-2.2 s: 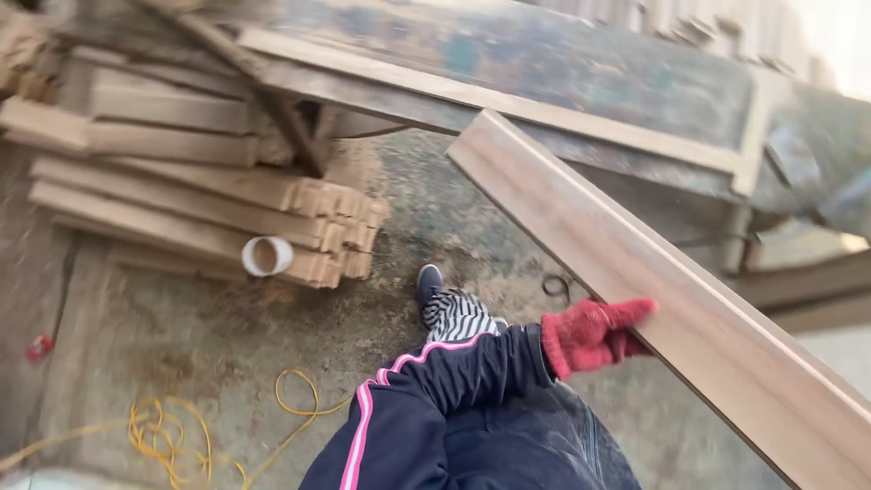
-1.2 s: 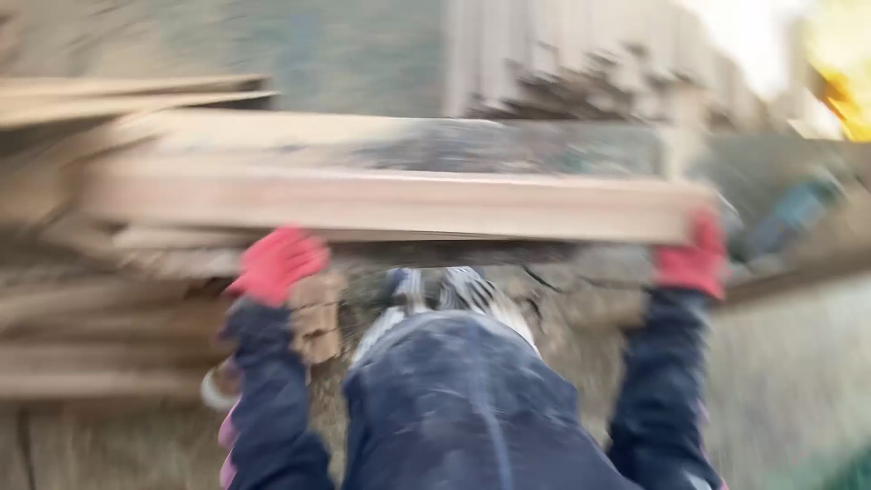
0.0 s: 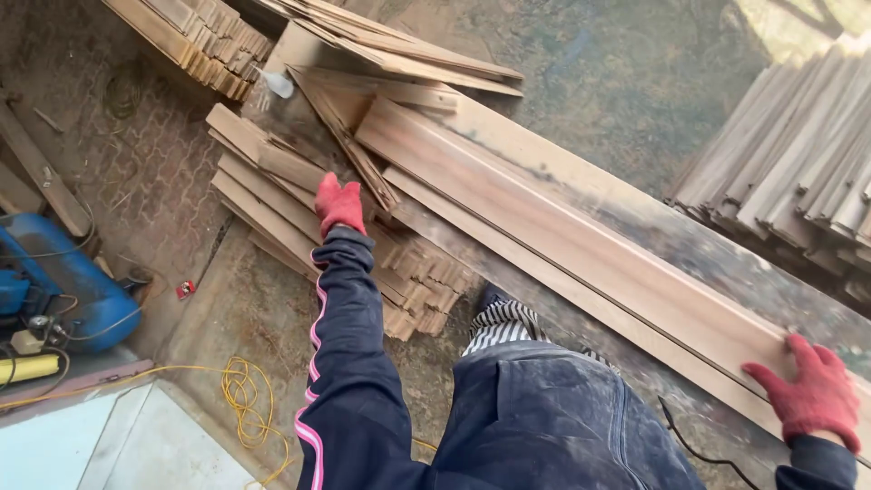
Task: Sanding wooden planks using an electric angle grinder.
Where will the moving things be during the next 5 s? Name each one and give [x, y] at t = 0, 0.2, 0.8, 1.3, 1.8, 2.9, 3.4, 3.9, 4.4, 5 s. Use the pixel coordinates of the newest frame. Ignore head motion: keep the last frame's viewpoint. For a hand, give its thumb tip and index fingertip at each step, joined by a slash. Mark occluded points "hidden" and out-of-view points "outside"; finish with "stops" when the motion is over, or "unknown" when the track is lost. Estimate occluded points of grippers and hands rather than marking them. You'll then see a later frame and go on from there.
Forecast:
long wide pale wooden plank: [578, 245] [582, 238] [634, 276] [613, 270] [595, 252] [583, 239] [604, 257] [605, 239] stops
left hand: [352, 183]/[338, 181] [369, 147]/[355, 130] [444, 163]/[431, 141] [418, 148]/[406, 127] [597, 236]/[598, 192] [558, 218]/[548, 175] [550, 218]/[541, 173] [513, 209]/[480, 162] [556, 275]/[542, 241] [648, 334]/[622, 291]
right hand: [745, 365]/[795, 333] [771, 375]/[818, 338] [798, 443]/[859, 430] [780, 409]/[836, 337] [700, 363]/[733, 302] [658, 323]/[695, 264] [723, 358]/[797, 339] outside outside outside

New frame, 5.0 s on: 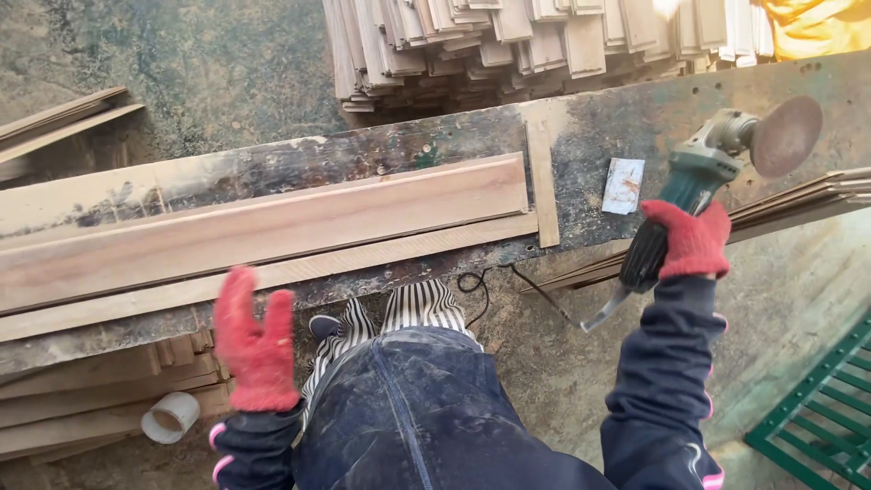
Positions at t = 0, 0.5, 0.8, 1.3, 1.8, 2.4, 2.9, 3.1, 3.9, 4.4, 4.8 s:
teal electric angle grinder: [691, 191] [300, 352] [243, 345] [212, 352] [232, 334] [253, 261] [260, 232] [249, 229] [174, 257] [94, 281] [42, 294]
left hand: [286, 295]/[252, 275] [356, 326]/[371, 285] [273, 332]/[268, 277] [227, 340]/[244, 291] [244, 318]/[279, 293] [318, 249]/[312, 232] [317, 238]/[317, 217] [304, 243]/[309, 218] [231, 254]/[241, 238] [154, 269]/[167, 257] [112, 274]/[127, 266]
right hand: [649, 205]/[679, 197] [375, 371]/[349, 351] [296, 415]/[314, 338] [286, 403]/[284, 361] [277, 400]/[299, 332] [295, 343]/[319, 302] [286, 310]/[320, 283] [274, 308]/[309, 282] [214, 325]/[242, 294] [150, 346]/[177, 312] [94, 363]/[126, 320]

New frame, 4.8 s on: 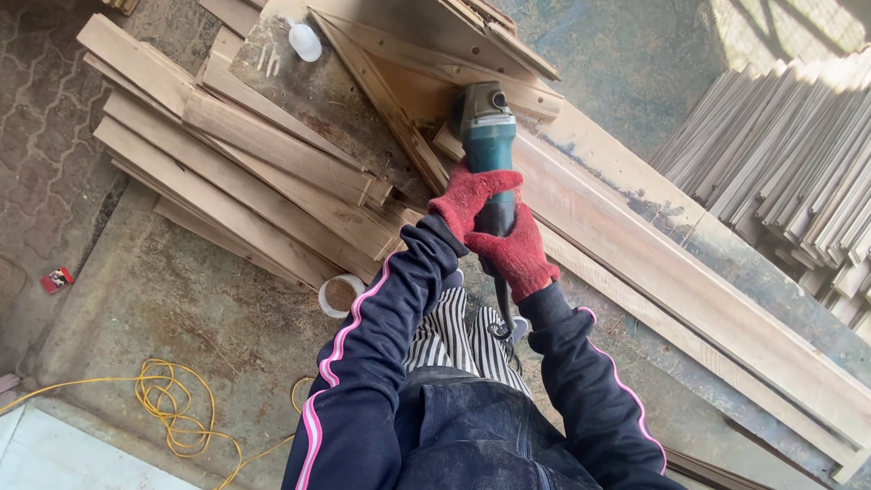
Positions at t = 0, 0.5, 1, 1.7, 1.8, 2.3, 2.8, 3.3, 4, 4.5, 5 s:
teal electric angle grinder: [490, 152] [561, 203] [653, 268] [581, 207] [545, 190] [463, 147] [601, 221] [675, 295] [465, 166] [480, 187] [626, 282]
left hand: [521, 178]/[497, 162] [586, 230]/[561, 206] [682, 306]/[648, 272] [610, 234]/[580, 211] [577, 214]/[548, 195] [502, 168]/[476, 157] [630, 249]/[598, 223] [701, 333]/[665, 294] [502, 186]/[478, 170] [515, 210]/[491, 190] [661, 317]/[630, 282]
right hand: [455, 239]/[493, 222] [519, 279]/[553, 271] [605, 331]/[630, 331] [547, 285]/[576, 277] [518, 273]/[548, 262] [444, 241]/[475, 223] [563, 299]/[588, 292] [625, 357]/[648, 356] [436, 261]/[475, 237] [458, 281]/[493, 259] [583, 353]/[612, 347]

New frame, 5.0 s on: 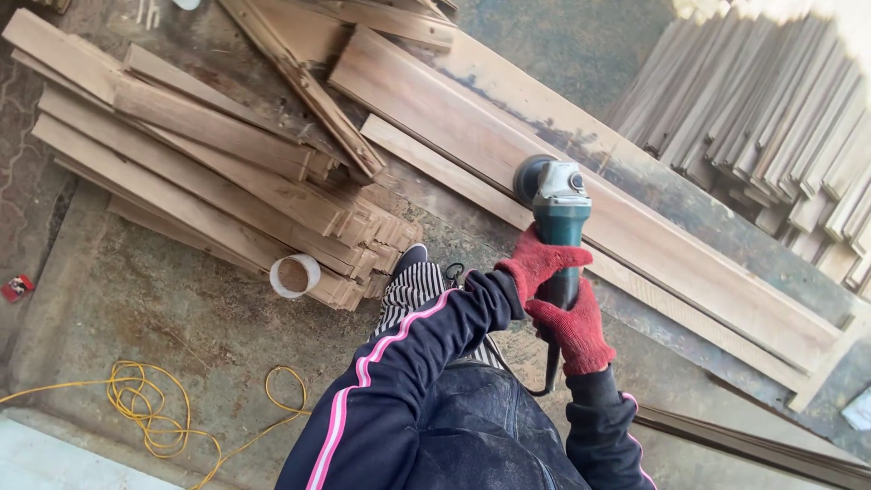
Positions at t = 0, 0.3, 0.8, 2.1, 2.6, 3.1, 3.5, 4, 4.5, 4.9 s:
teal electric angle grinder: [559, 229] [588, 246] [434, 160] [403, 131] [495, 200] [603, 267] [535, 217] [401, 150] [459, 185] [574, 251]
left hand: [594, 258]/[568, 232] [614, 277]/[587, 249] [470, 181]/[451, 169] [446, 153]/[425, 139] [529, 225]/[506, 202] [618, 302]/[601, 270] [564, 248]/[540, 222] [441, 174]/[422, 157] [493, 205]/[472, 183] [591, 284]/[575, 250]
right hand: [521, 302]/[552, 295] [544, 314]/[572, 312] [411, 250]/[451, 227] [386, 230]/[428, 207] [467, 287]/[498, 273] [562, 340]/[575, 323] [502, 293]/[529, 286] [375, 248]/[416, 226] [428, 269]/[465, 254] [542, 329]/[557, 310]

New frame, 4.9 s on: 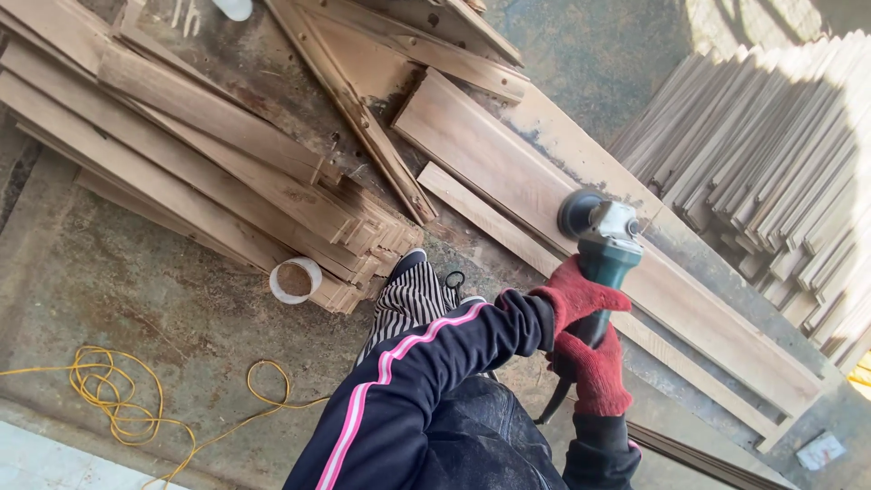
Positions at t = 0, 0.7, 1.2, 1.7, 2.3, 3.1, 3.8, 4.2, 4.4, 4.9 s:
teal electric angle grinder: [603, 268] [468, 148] [511, 174] [655, 289] [527, 208] [505, 203] [611, 278] [500, 221] [446, 185] [422, 177]
left hand: [622, 304]/[601, 267] [506, 176]/[481, 153] [539, 203]/[513, 178] [672, 327]/[643, 286] [558, 243]/[534, 213] [538, 238]/[513, 212] [632, 314]/[606, 275] [528, 252]/[507, 224] [476, 214]/[455, 190] [462, 204]/[438, 181]
right hand: [563, 339]/[575, 322] [433, 237]/[470, 222] [471, 263]/[505, 248] [596, 336]/[614, 338] [484, 286]/[514, 279] [465, 291]/[500, 272] [564, 336]/[585, 332] [460, 303]/[492, 289] [407, 280]/[447, 260] [392, 279]/[437, 251]

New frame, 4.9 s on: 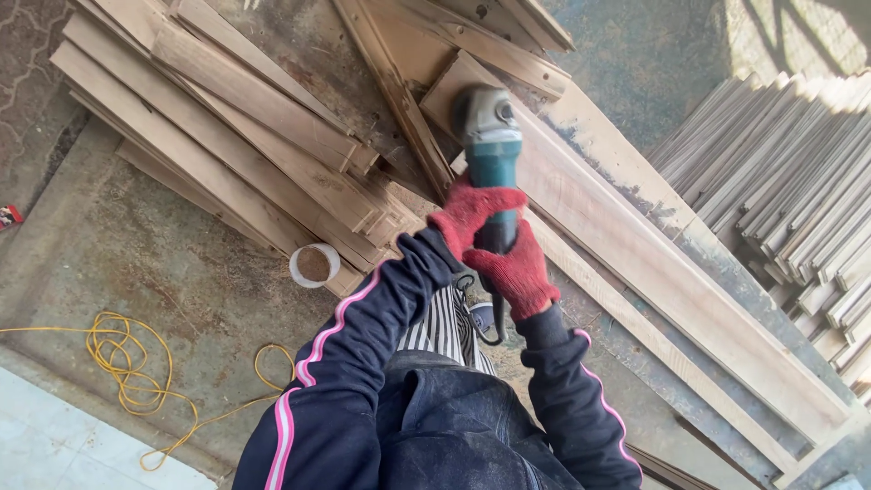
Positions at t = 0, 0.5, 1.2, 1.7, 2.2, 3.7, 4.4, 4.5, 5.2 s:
teal electric angle grinder: [491, 163] [564, 244] [515, 197] [575, 240] [476, 128] [548, 180] [520, 153] [541, 183] [481, 161]
left hand: [528, 194]/[502, 171] [592, 277]/[571, 245] [548, 224]/[523, 197] [602, 275]/[583, 242] [511, 158]/[488, 139] [578, 207]/[553, 182] [560, 178]/[530, 155] [579, 208]/[552, 182] [517, 189]/[495, 169]
right hand: [450, 258]/[492, 238] [515, 311]/[546, 304] [469, 281]/[505, 263] [525, 306]/[551, 294] [445, 228]/[482, 202] [496, 263]/[528, 248] [475, 245]/[508, 223] [498, 269]/[528, 249] [457, 255]/[490, 228]

